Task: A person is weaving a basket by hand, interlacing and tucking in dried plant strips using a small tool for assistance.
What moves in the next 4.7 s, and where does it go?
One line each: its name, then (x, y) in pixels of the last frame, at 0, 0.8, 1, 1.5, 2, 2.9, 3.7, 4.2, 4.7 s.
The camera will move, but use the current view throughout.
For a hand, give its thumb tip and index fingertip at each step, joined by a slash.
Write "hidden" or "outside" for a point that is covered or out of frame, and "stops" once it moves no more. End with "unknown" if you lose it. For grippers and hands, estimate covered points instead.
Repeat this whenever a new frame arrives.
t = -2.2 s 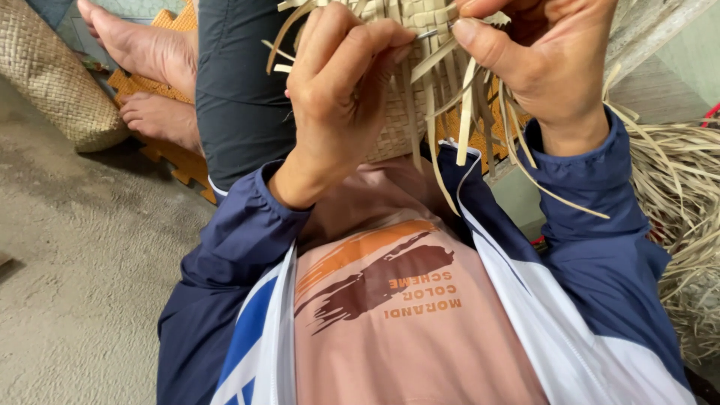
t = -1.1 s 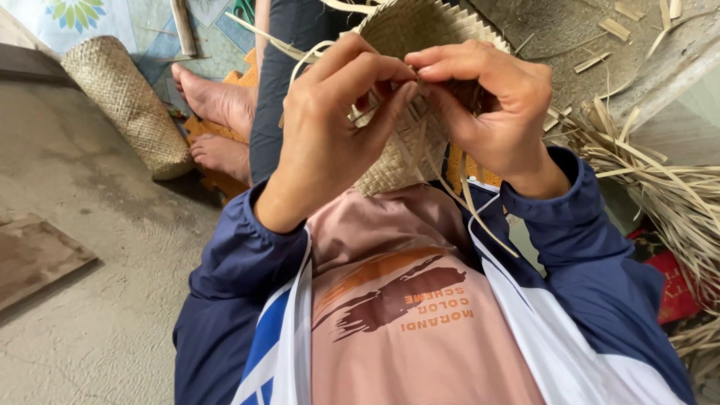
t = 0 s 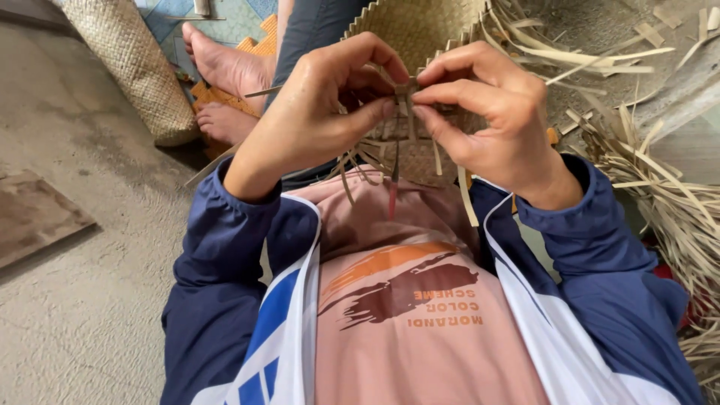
unfinished woven basket: (419, 96) (415, 93) (427, 75) (504, 134) (482, 136) (477, 115) (497, 70) (517, 56) (504, 3)
pink-handled metal weaving tool: (394, 180) (395, 185) (406, 185) (416, 172) (404, 158) hidden hidden hidden (414, 18)
left hand: (385, 113)/(400, 83) (394, 105)/(401, 93) (406, 94)/(411, 80) (450, 77)/outside (479, 71)/(500, 24) (465, 134)/(479, 122) (466, 41)/outside (511, 80)/(546, 38) (504, 72)/(539, 28)
right hand: (419, 110)/(417, 100) (415, 109)/(408, 97) (429, 93)/(421, 88) (518, 88)/(512, 90) (539, 99)/(534, 97) (528, 95)/(521, 88) (553, 32)/(548, 7) (554, 70)/(559, 48) (554, 66)/(557, 44)

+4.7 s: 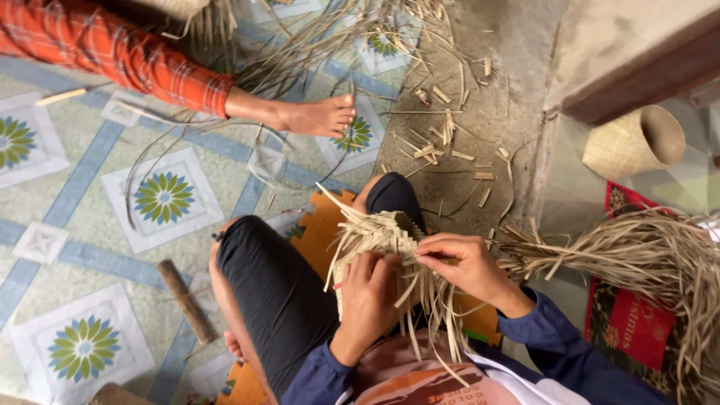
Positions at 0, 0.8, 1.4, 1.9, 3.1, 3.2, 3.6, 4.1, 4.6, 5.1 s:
unfinished woven basket: (377, 253) (376, 239) (379, 238) (370, 245) (365, 252) (364, 252) (366, 252) (360, 255) (358, 256) (354, 255)
pink-handled metal weaving tool: (339, 286) (363, 260) (361, 263) hidden (347, 277) (347, 276) (350, 278) (346, 288) (340, 292) (337, 292)
left hand: (401, 280)/(399, 257) (418, 249)/(420, 242) (416, 254)/(422, 242) (403, 255)/(413, 245) (396, 258)/(401, 253) (396, 258)/(400, 254) (399, 257)/(402, 255) (397, 263)/(398, 262) (395, 266)/(396, 260) (395, 269)/(395, 260)
right hand: (422, 261)/(415, 253) (443, 242)/(437, 236) (437, 251)/(435, 242) (432, 254)/(430, 246) (448, 257)/(451, 251) (450, 257)/(452, 252) (450, 256)/(452, 250) (437, 258)/(441, 252) (425, 254)/(426, 250) (419, 258)/(414, 253)

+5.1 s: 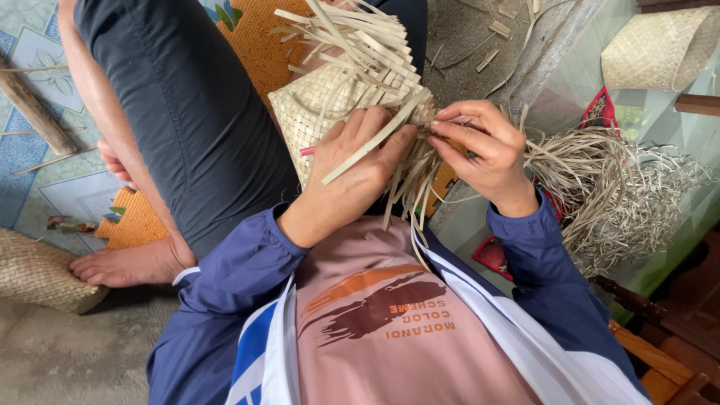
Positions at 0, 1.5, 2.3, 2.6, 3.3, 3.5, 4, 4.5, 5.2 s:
unfinished woven basket: (343, 99) (334, 133) (329, 124) (331, 123) (328, 122) (329, 120) stops
pink-handled metal weaving tool: (308, 151) (424, 86) (420, 68) (421, 61) (415, 45) (417, 41) (412, 38) (410, 34) (421, 30)
single dried plant strip: hidden (451, 45) outside outside outside outside outside outside outside
left hand: (406, 140)/(412, 126) (381, 102)/(385, 102) (375, 101)/(398, 94) (382, 104)/(404, 91) (379, 90)/(400, 79) (382, 91)/(401, 79) (385, 95)/(404, 83) (385, 93)/(403, 79) (395, 84)/(414, 81)
right hand: (432, 131)/(432, 122) (413, 131)/(416, 121) (406, 128)/(412, 109) (415, 132)/(417, 107) (413, 110)/(412, 106) (412, 111)/(412, 103) (420, 112)/(421, 95) (416, 108)/(419, 93) (413, 101)/(418, 89)

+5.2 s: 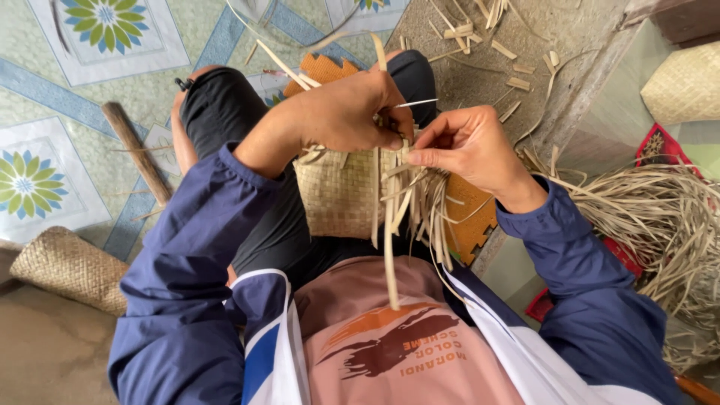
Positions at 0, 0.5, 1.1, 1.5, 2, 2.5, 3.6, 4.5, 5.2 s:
unfinished woven basket: (349, 174) (371, 153) (400, 157) (423, 159) (415, 121) (411, 118) (408, 130) (420, 136) (420, 138)
pink-handled metal weaving tool: (407, 105) (384, 64) (368, 54) (341, 81) (314, 109) (291, 133) (342, 15) (418, 81) (413, 123)
single dried plant strip: (380, 54) (310, 22) outside outside (276, 109) (299, 127) (423, 64) (286, 130) (284, 139)
left hand: (393, 144)/(408, 141) (399, 108)/(400, 104) (404, 98)/(407, 83) (405, 96)/(409, 80) (189, 107)/(148, 43) (279, 158)/(295, 167) (393, 97)/(388, 86) (435, 89)/(441, 83) (417, 115)/(439, 103)
right hand: (414, 157)/(417, 148) (414, 108)/(412, 109) (426, 97)/(421, 100) (431, 95)/(418, 105) (447, 67)/(435, 67) (446, 58)/(432, 57) (409, 91)/(410, 91) (418, 86)/(415, 90) (416, 92)/(410, 92)

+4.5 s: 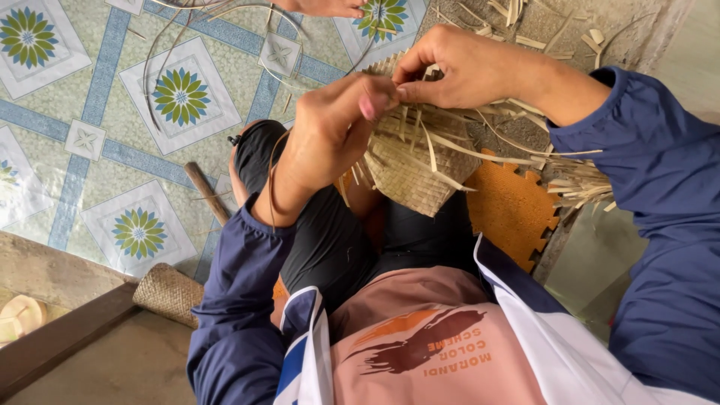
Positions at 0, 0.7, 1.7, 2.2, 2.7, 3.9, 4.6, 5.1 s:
pink-handled metal weaving tool: (374, 104) (383, 138) (388, 44) (382, 47) (378, 46) (422, 62) (383, 59) (381, 44)
single dried plant strip: (271, 169) (274, 175) (251, 177) (258, 175) (259, 175) (271, 172) (264, 180) (278, 174)
left hand: (393, 105)/(393, 100) (388, 130)/(399, 116) (394, 81)/(387, 80) (401, 91)/(397, 76) (398, 86)/(398, 61) (398, 99)/(397, 93) (403, 100)/(406, 92) (394, 86)/(386, 81)
right hand: (399, 101)/(401, 104) (402, 106)/(399, 106) (410, 109)/(406, 107) (408, 108)/(405, 111) (413, 108)/(407, 112) (401, 112)/(409, 107) (412, 113)/(406, 115) (413, 115)/(409, 115)

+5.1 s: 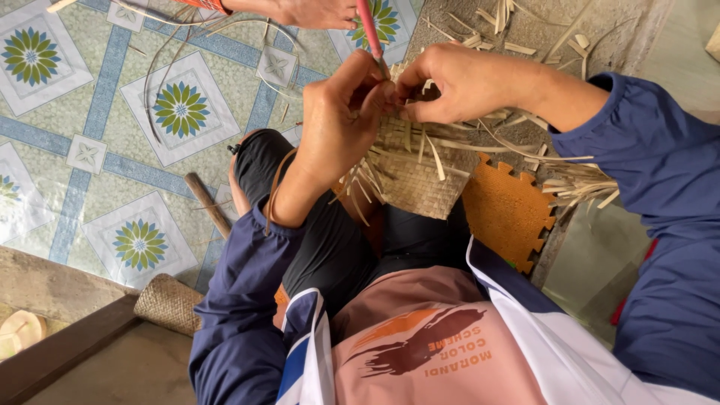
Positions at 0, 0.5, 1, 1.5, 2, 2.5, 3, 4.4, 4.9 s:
unfinished woven basket: (419, 149) (414, 152) (415, 153) (414, 151) (419, 153) (418, 154) (422, 153) (428, 157) (430, 158)
pink-handled metal weaving tool: (375, 47) (354, 49) (383, 80) (393, 51) (397, 61) (424, 76) (390, 93) (414, 72) (443, 139)
single dried plant strip: (276, 178) (268, 176) (271, 177) (276, 180) (273, 187) (263, 192) (272, 189) (272, 179) (261, 173)
left hand: (389, 89)/(380, 84) (387, 93)/(376, 90) (392, 108)/(400, 102) (388, 96)/(386, 92) (402, 101)/(400, 98) (397, 111)/(407, 102) (393, 114)/(403, 104) (408, 101)/(408, 101) (400, 134)/(442, 123)
right hand: (409, 117)/(405, 117) (408, 124)/(411, 123) (406, 116)/(403, 122) (407, 113)/(406, 115) (405, 116)/(410, 118) (413, 120)/(418, 118) (411, 118)/(410, 123) (422, 115)/(423, 119) (428, 130)/(435, 126)

